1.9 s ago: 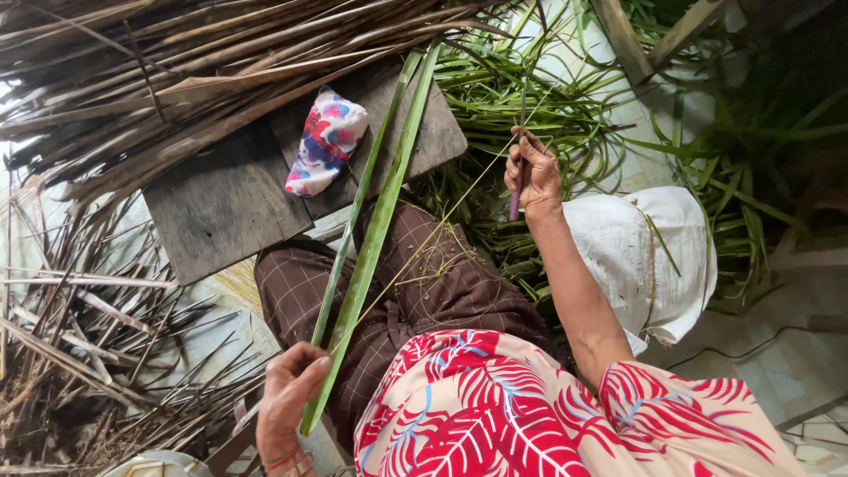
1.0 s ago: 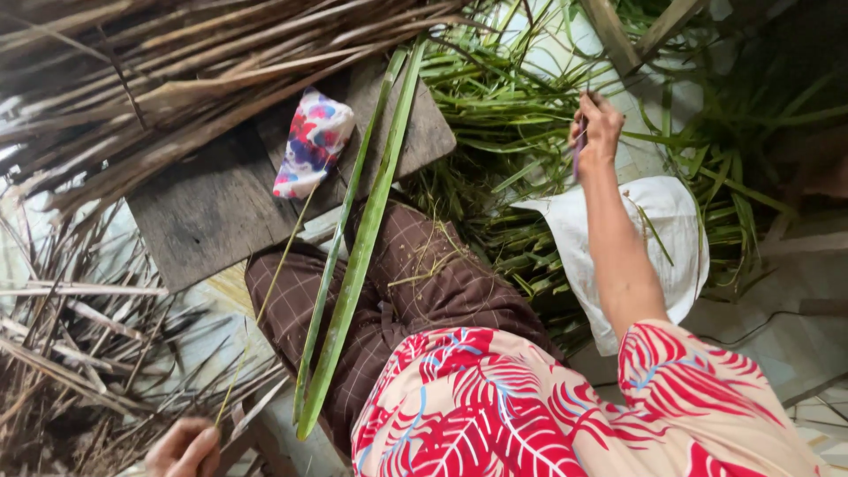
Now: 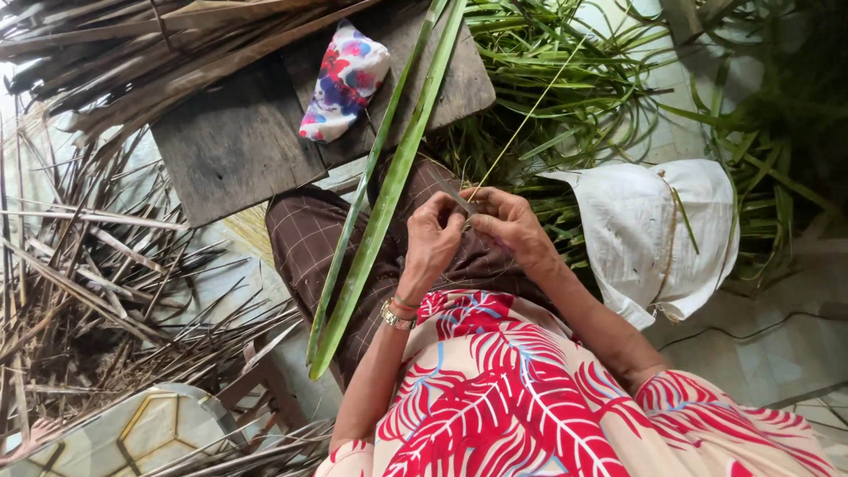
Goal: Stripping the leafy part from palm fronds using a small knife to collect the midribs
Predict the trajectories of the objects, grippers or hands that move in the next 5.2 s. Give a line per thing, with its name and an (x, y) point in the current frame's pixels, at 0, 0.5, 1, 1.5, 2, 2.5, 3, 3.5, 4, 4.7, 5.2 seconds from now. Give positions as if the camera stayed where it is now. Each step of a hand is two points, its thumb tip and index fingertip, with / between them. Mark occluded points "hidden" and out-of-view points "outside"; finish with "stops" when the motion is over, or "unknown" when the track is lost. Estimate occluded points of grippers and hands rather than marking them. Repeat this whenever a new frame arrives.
small knife with purple handle: (474, 216) (494, 204) (535, 165) (577, 133) (633, 105) (455, 207) (485, 207) (490, 190) (537, 154) (609, 120) (484, 211)
thin yellow-green palm midrib: (523, 122) (520, 123) (517, 164) (487, 189) (370, 234) (514, 100) (515, 114) (520, 105) (560, 111) (378, 57) (336, 233)
left hand: (460, 213)/(466, 208) (453, 227)/(457, 230) (422, 270)/(427, 279) (338, 317)/(341, 320) (293, 332)/(299, 333) (444, 215)/(450, 219) (437, 229)/(444, 237) (449, 226)/(457, 233) (417, 267)/(424, 267) (375, 243)/(378, 238) (450, 186)/(444, 183)
right hand: (470, 219)/(463, 194) (487, 192)/(484, 179) (533, 150)/(525, 143) (574, 121)/(568, 112) (626, 96)/(627, 88) (455, 216)/(449, 196) (476, 196)/(470, 181) (484, 185)/(480, 174) (534, 152)/(525, 137) (595, 121)/(588, 105) (479, 228)/(465, 210)

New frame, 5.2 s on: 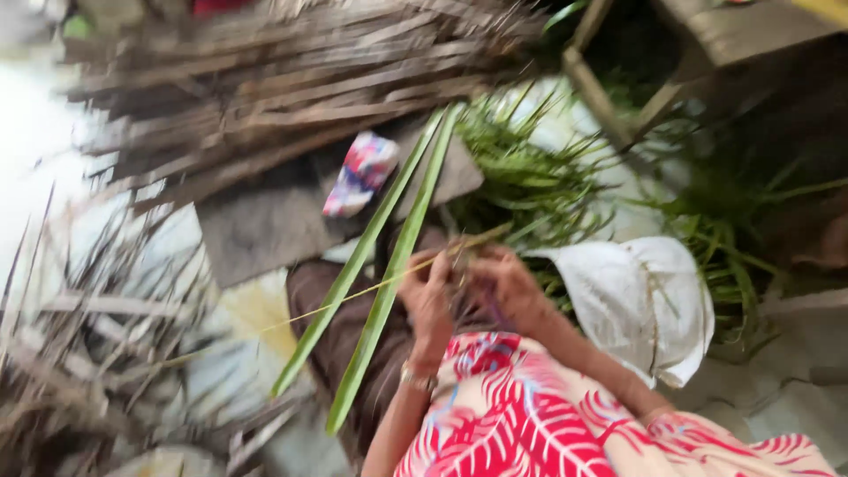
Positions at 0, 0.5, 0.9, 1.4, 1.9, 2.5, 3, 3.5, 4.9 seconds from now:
small knife with purple handle: (477, 276) (496, 247) (484, 257) (513, 212) (483, 254) (534, 225) (480, 272) (555, 200) (498, 260)
thin yellow-green palm midrib: (347, 298) (374, 350) (378, 351) (389, 352) (394, 348) (377, 348) (383, 369) (381, 364) (384, 341)
left hand: (447, 254)/(442, 253) (453, 271)/(453, 271) (452, 274)/(452, 274) (460, 275)/(459, 280) (453, 266)/(452, 267) (444, 281)/(447, 286) (457, 267)/(460, 275) (448, 281)/(452, 284) (460, 274)/(464, 275)
right hand: (474, 291)/(461, 275) (493, 239)/(483, 224) (483, 255)/(475, 243) (504, 204)/(501, 196) (480, 255)/(474, 237) (525, 198)/(524, 192) (472, 266)/(468, 253) (551, 185)/(553, 185) (495, 253)/(484, 243)

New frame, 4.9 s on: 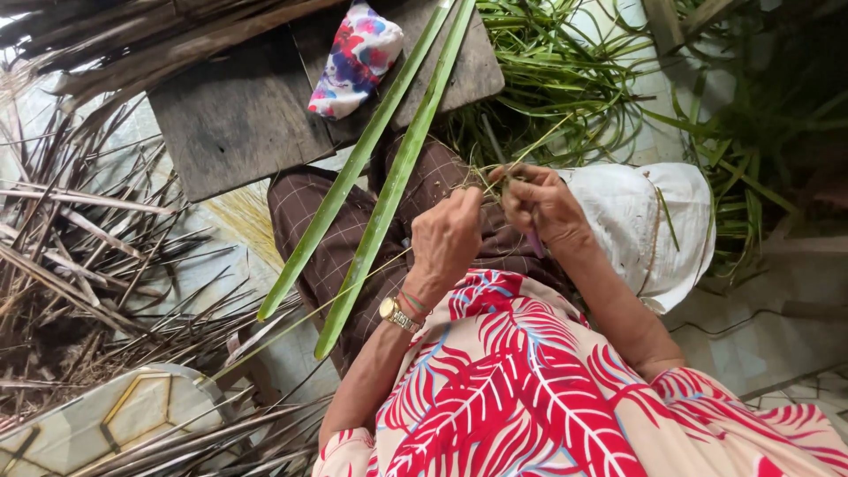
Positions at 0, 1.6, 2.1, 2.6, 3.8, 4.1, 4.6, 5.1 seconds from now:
small knife with purple handle: (514, 192) hidden (581, 166) (571, 176) (561, 181) (548, 172) (492, 209) (479, 228)
thin yellow-green palm midrib: (379, 270) (377, 206) hidden hidden hidden hidden hidden hidden
green palm leaflet with midrib: (359, 156) (359, 156) (359, 156) (359, 156) (364, 143) (365, 135) (429, 84) (480, 75)
left hand: (470, 205)/(475, 206) (536, 167)/(541, 170) (338, 164)/(314, 166) (192, 245)/(197, 244) (299, 246)/(313, 256) (302, 258)/(313, 264) (359, 239)/(358, 240) (415, 205)/(415, 209)
right hand: (512, 184)/(501, 171) (574, 137)/(566, 140) (577, 138)/(570, 138) (563, 153)/(556, 152) (547, 159)/(545, 156) (540, 158)/(541, 153) (488, 212)/(482, 200) (476, 236)/(471, 227)

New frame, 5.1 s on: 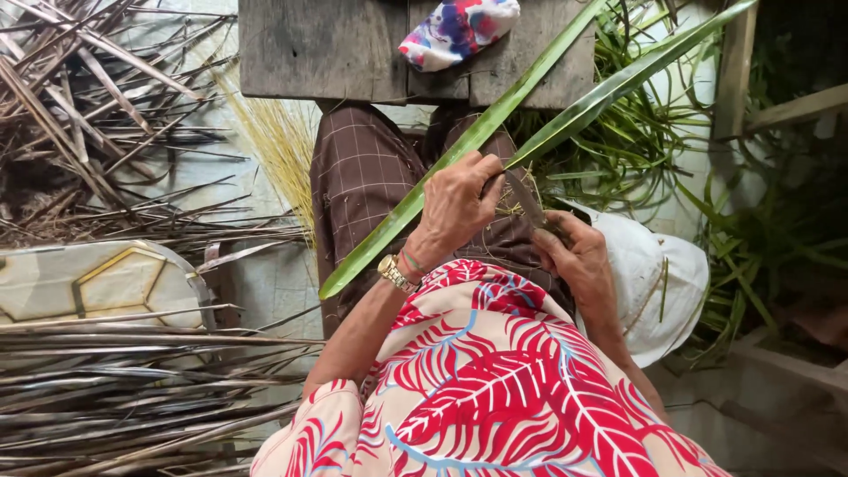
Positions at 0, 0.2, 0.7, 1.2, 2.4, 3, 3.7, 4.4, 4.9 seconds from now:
small knife with purple handle: (542, 227) (542, 227) (544, 228) (587, 170) (740, 257) (655, 258) (597, 187) (631, 183) (572, 198)
green palm leaflet with midrib: (623, 82) (625, 86) (623, 93) (631, 118) (573, 164) (653, 53) (692, 117) (659, 42) (664, 100)
left hand: (501, 176)/(499, 179) (497, 175)/(498, 180) (496, 178)/(505, 181) (482, 215)/(485, 209) (337, 143)/(338, 131) (532, 130)/(539, 127) (603, 164)/(608, 164) (568, 144)/(577, 141) (557, 177)/(559, 179)
right hand: (537, 232)/(534, 222) (539, 232)/(531, 225) (542, 229)/(540, 220) (586, 167)/(587, 163) (749, 245)/(748, 244) (674, 224)/(670, 211) (585, 165)/(587, 177) (625, 171)/(625, 179) (574, 194)/(578, 168)

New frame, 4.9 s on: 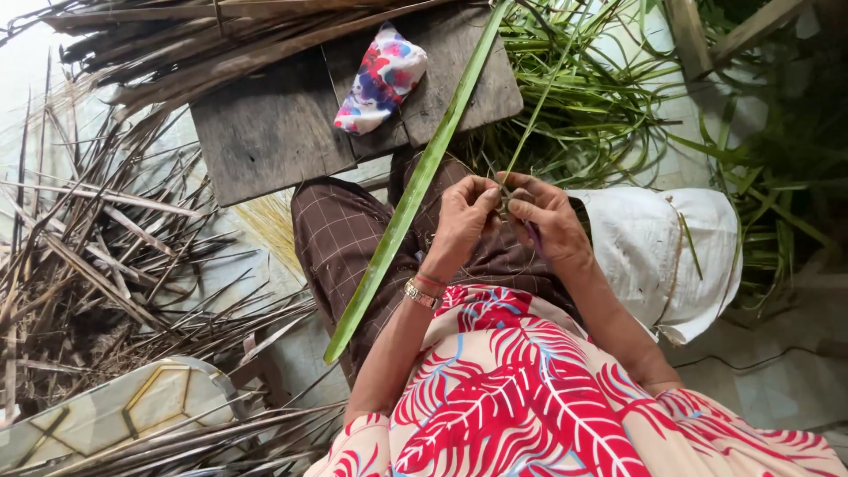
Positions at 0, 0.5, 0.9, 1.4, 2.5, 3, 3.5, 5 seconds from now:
small knife with purple handle: (514, 205) (509, 214) (526, 207) (542, 187) (603, 177) (641, 188) (649, 219) (507, 217)
green palm leaflet with midrib: (546, 93) (538, 107) (539, 110) (530, 156) (448, 213) hidden hidden (560, 123)
left hand: (494, 191)/(497, 192) (495, 191)/(500, 194) (495, 210)/(499, 212) (438, 259)/(441, 264) (242, 320)/(247, 319) unknown
right hand: (513, 202)/(507, 176) (508, 207)/(504, 184) (526, 184)/(521, 165) (545, 164)/(541, 149) (615, 154)/(614, 145) (660, 157)/(659, 153) (661, 185)/(670, 180) (513, 225)/(510, 198)

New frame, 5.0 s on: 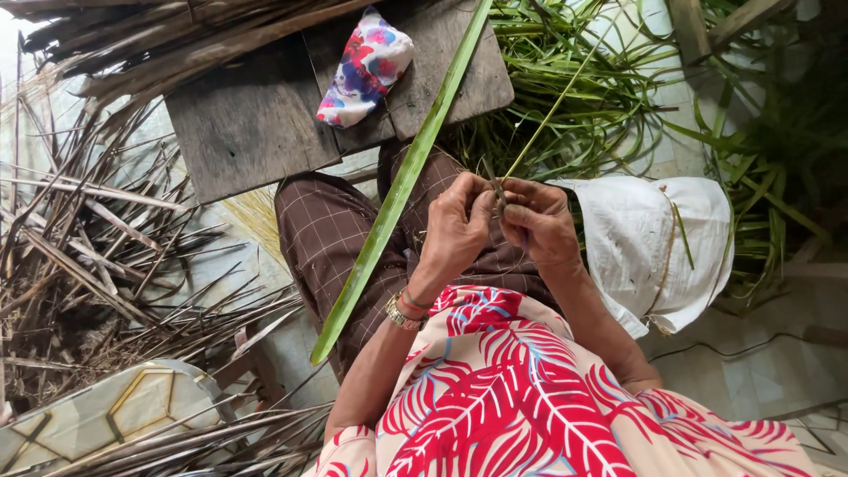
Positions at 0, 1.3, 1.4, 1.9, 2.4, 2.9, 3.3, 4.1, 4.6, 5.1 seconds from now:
small knife with purple handle: (504, 201) (567, 149) (568, 147) (576, 149) (601, 142) (593, 168) (624, 153) (517, 201) (487, 210) (533, 162)
green palm leaflet with midrib: (556, 103) (509, 169) (510, 168) (474, 181) (421, 198) (341, 144) (243, 79) (363, 262) (376, 292) (388, 297)
left hand: (489, 195)/(493, 199) (386, 279)/(387, 280) (370, 284)/(374, 283) (291, 297)/(289, 289) (186, 318)/(179, 317) (257, 252)/(262, 249) (372, 203)/(365, 192) (490, 237)/(480, 214) (467, 216)/(471, 214) (470, 232)/(473, 232)
right hand: (510, 210)/(507, 182) (575, 125)/(570, 114) (578, 124)/(573, 113) (586, 126)/(582, 115) (619, 115)/(616, 108) (560, 161)/(582, 149) (612, 161)/(611, 153) (512, 191)/(504, 171) (490, 215)/(487, 193) (526, 155)/(526, 146)

